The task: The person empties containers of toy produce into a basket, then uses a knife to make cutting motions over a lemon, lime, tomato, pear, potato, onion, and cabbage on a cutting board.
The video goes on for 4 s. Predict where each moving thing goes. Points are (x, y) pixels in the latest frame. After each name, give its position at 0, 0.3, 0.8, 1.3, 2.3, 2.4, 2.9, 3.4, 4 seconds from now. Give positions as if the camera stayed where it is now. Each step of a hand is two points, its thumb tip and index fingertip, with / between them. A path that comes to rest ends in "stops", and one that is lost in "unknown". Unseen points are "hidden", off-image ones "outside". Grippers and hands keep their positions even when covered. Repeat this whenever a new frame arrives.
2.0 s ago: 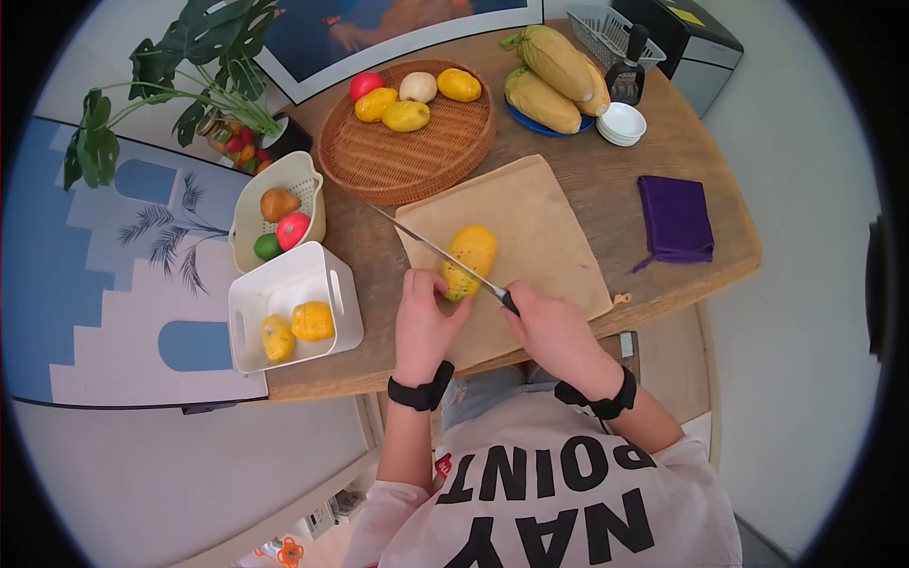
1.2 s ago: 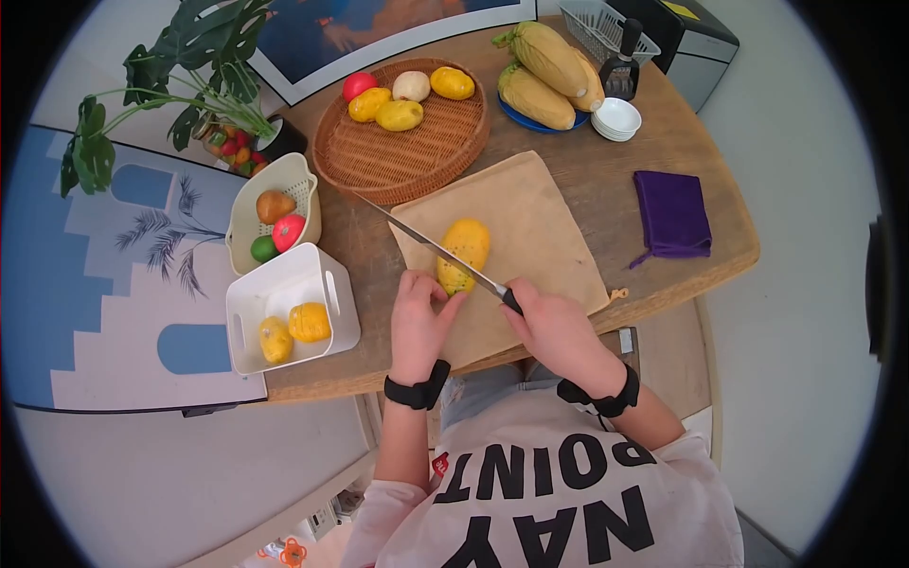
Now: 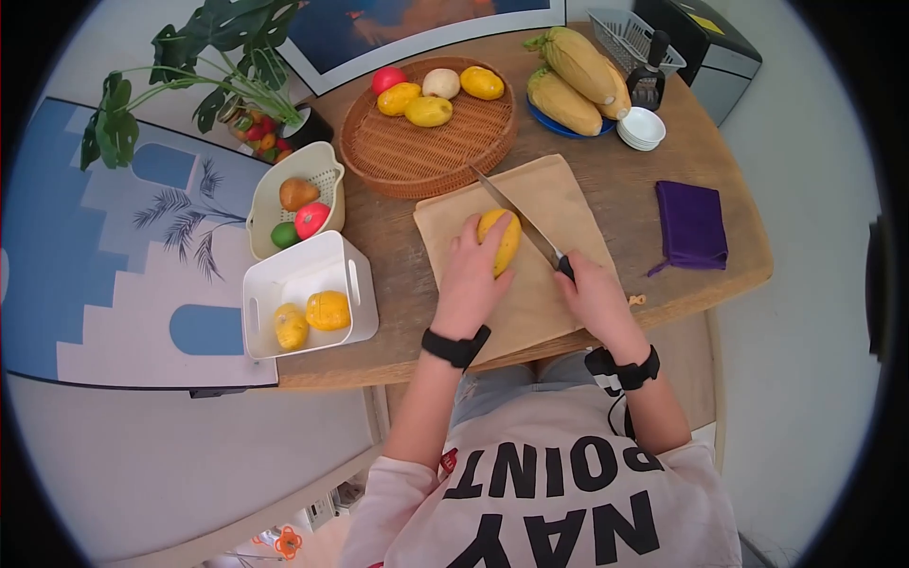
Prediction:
kitchen knife with black handle: (530, 227) (529, 226) (530, 229) (526, 226) (528, 230) (529, 231) (530, 227) (530, 226) (537, 205)
large yellow-green toy mango: (497, 240) (422, 225) (298, 291) (299, 289) (301, 288) (307, 285) stops
left hand: (509, 274)/(505, 216) (439, 250)/(413, 192) (339, 308)/(316, 292) (338, 307)/(324, 298) (327, 302)/(300, 290) (300, 309)/(274, 299) (280, 267)/(286, 188) (266, 451)/(135, 436) outside
right hand: (559, 274)/(571, 270) (559, 275)/(571, 269) (559, 277)/(573, 272) (556, 277)/(569, 274) (557, 274)/(570, 266) (558, 273)/(570, 265) (557, 273)/(569, 266) (557, 273)/(572, 267) (561, 253)/(568, 258)

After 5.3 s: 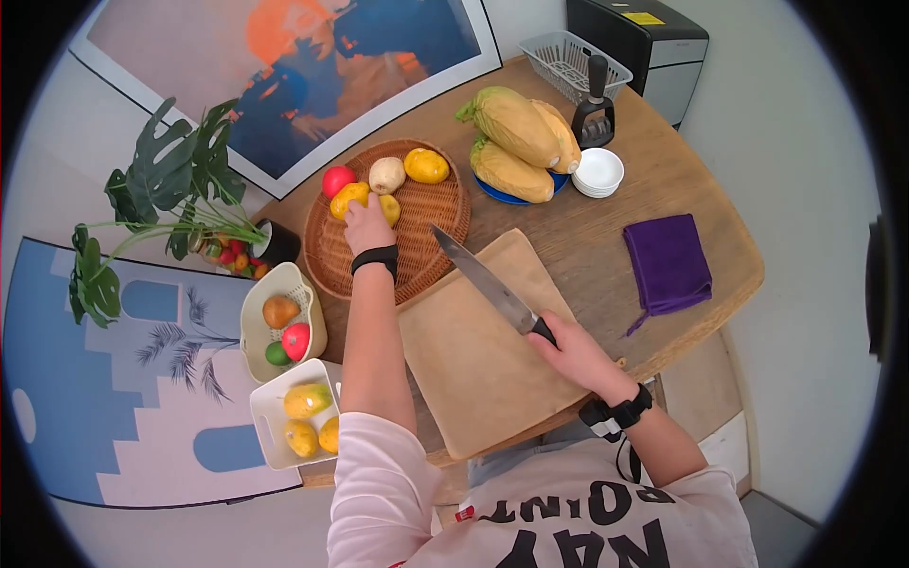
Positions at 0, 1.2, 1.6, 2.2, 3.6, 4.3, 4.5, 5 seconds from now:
kitchen knife with black handle: (498, 294) (502, 293) (501, 293) (501, 295) (485, 339) (471, 350) (469, 354) (463, 351)
yellow toy potato: (384, 210) (400, 258) (456, 338) (470, 361) (466, 362) stops
left hand: (383, 229)/(372, 197) (408, 274)/(384, 252) (459, 347)/(439, 315) (475, 383)/(457, 338) (469, 366)/(457, 364) (470, 372)/(460, 372) (461, 379)/(453, 379) (463, 376)/(452, 376)
right hand: (530, 339)/(543, 334) (529, 336)/(539, 328) (528, 336)/(537, 327) (525, 336)/(534, 327) (528, 387)/(534, 370) (515, 396)/(521, 381) stops

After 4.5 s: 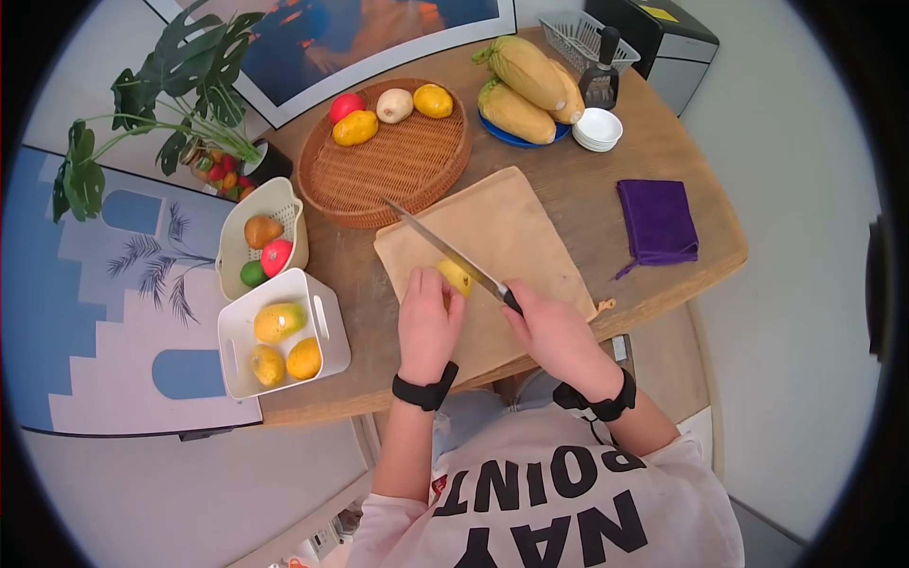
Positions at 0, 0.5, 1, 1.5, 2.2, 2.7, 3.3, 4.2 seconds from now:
kitchen knife with black handle: (464, 263) (457, 264) (454, 275) (442, 264) (446, 275) (444, 269) (432, 280) (475, 250)
left hand: (451, 295)/(443, 292) (453, 292)/(443, 289) (452, 295)/(440, 295) (449, 300)/(438, 300) (448, 302)/(436, 306) (446, 302)/(434, 306) (438, 314)/(427, 319) (403, 314)/(402, 285)
right hand: (507, 314)/(514, 298) (500, 318)/(508, 302) (497, 319)/(503, 304) (493, 318)/(503, 307) (494, 323)/(505, 312) (492, 321)/(503, 311) (488, 329)/(499, 318) (515, 308)/(525, 298)

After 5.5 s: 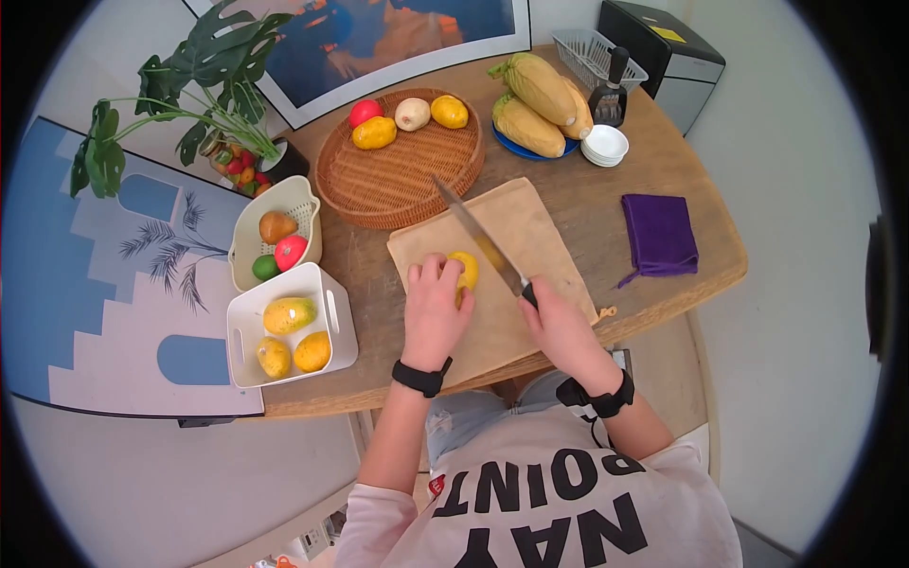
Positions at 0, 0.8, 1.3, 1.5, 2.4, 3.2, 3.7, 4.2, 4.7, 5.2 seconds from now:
kitchen knife with black handle: (493, 250) (478, 260) (471, 265) (464, 266) (456, 266) (451, 277) (454, 283) (463, 274) stops
left hand: (464, 291)/(459, 271) (453, 294)/(444, 279) (447, 294)/(440, 283) (444, 298)/(437, 287) (441, 301)/(433, 301) (441, 306)/(431, 305) (441, 305)/(431, 304) (449, 302)/(440, 295) stops
right hand: (520, 307)/(532, 297) (509, 306)/(522, 296) (506, 313)/(520, 305) (501, 317)/(511, 305) (498, 320)/(509, 310) stops

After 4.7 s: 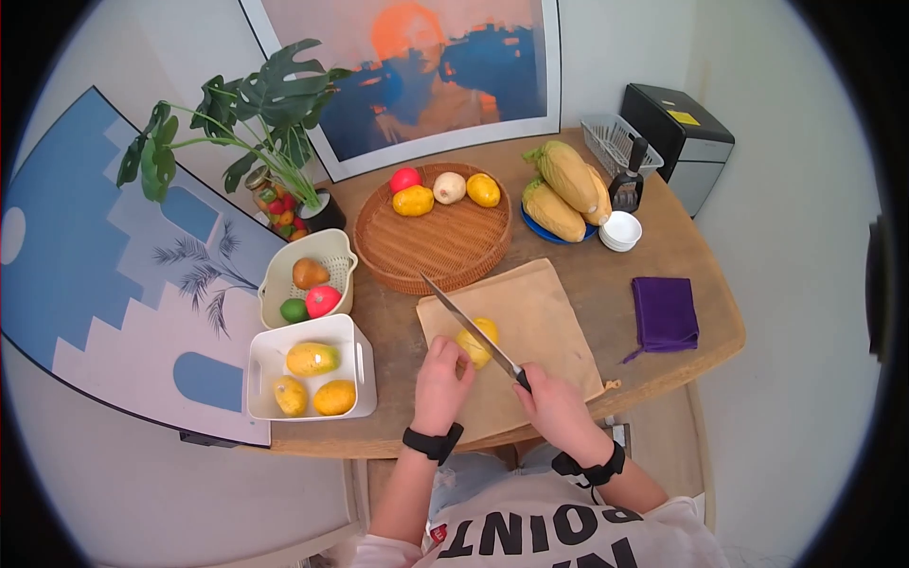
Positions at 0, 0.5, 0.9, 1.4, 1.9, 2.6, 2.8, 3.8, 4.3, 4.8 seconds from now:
kitchen knife with black handle: (481, 338) (482, 339) (487, 335) (485, 337) (517, 308) (520, 324) (521, 325) stops
yellow toy potato: (477, 342) (476, 342) (478, 340) (475, 343) (477, 341) (478, 342) (478, 340) (480, 341) (481, 340) (312, 345)
left hand: (469, 366)/(463, 361) (470, 365)/(463, 362) (471, 361)/(464, 356) (471, 362)/(464, 360) (482, 360)/(470, 344) (487, 359)/(471, 333) (489, 361)/(473, 334) (486, 365)/(473, 335) (489, 359)/(472, 333) (328, 363)/(301, 344)
right hand: (517, 391)/(528, 381) (515, 392)/(527, 381) (519, 387)/(531, 378) (517, 388)/(530, 379) (545, 360)/(554, 342) (558, 361)/(554, 328) (560, 358)/(553, 323) (592, 561)/outside (560, 358)/(557, 330) (555, 355)/(557, 334)

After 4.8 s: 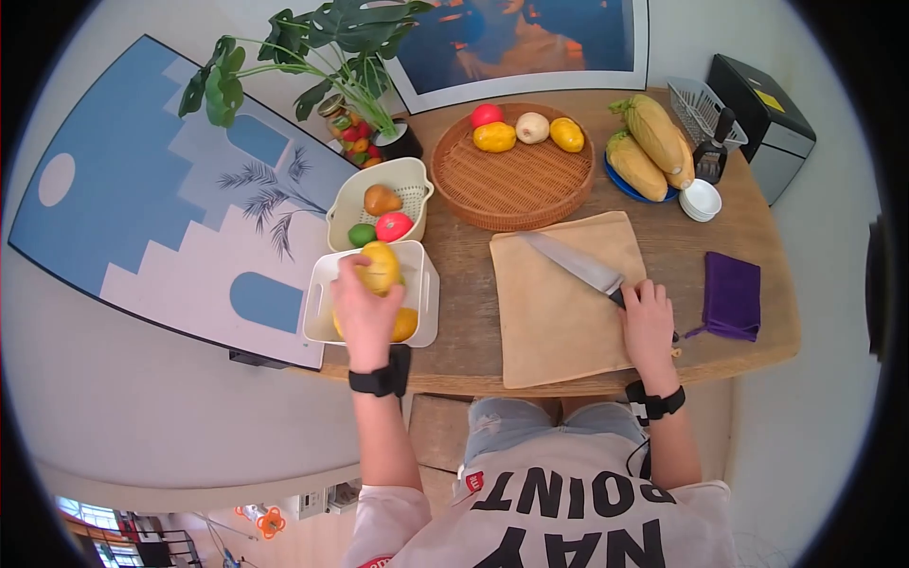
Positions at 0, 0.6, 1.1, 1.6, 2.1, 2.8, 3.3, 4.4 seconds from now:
kitchen knife with black handle: (596, 275) (596, 275) (596, 275) (596, 275) (596, 275) (601, 286) (579, 288) (567, 295)
yellow toy potato: (378, 268) hidden hidden hidden (383, 318) stops
golden-yellow oval toy fruit: (494, 136) (494, 136) (494, 136) (499, 140) (536, 159) (558, 307) stops
left hand: (393, 288)/(367, 267) (432, 271)/(414, 247) (492, 156)/(488, 120) (500, 156)/(497, 126) (541, 176)/(526, 142) (556, 318)/(555, 291) (556, 317)/(553, 301) (554, 313)/(550, 303)
right hand: (622, 314)/(627, 292) (623, 312)/(627, 290) (630, 308)/(628, 287) (625, 309)/(628, 283) (627, 310)/(629, 285) (610, 331)/(622, 327) (593, 342)/(603, 327) (590, 342)/(598, 329)

